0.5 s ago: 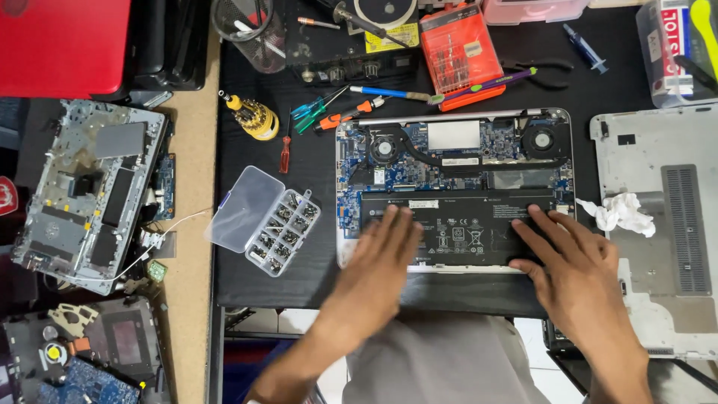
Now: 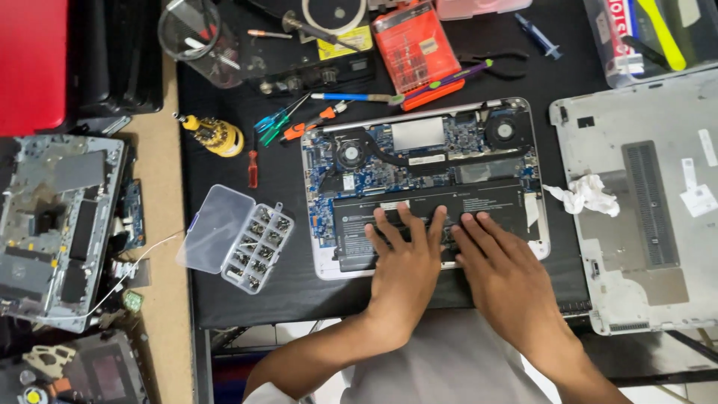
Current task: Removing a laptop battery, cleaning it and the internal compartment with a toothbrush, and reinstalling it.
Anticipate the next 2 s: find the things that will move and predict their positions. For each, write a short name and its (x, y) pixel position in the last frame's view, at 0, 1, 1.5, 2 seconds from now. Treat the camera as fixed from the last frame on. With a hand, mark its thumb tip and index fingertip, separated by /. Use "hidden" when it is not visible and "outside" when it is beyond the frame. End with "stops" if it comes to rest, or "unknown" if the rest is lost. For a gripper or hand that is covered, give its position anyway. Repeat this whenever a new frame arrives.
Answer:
left hand: (433, 244)/(443, 207) (409, 250)/(424, 195) (407, 251)/(416, 203) (392, 234)/(405, 207)
right hand: (461, 262)/(457, 231) (515, 297)/(506, 259) (456, 290)/(433, 265) (444, 292)/(419, 271)

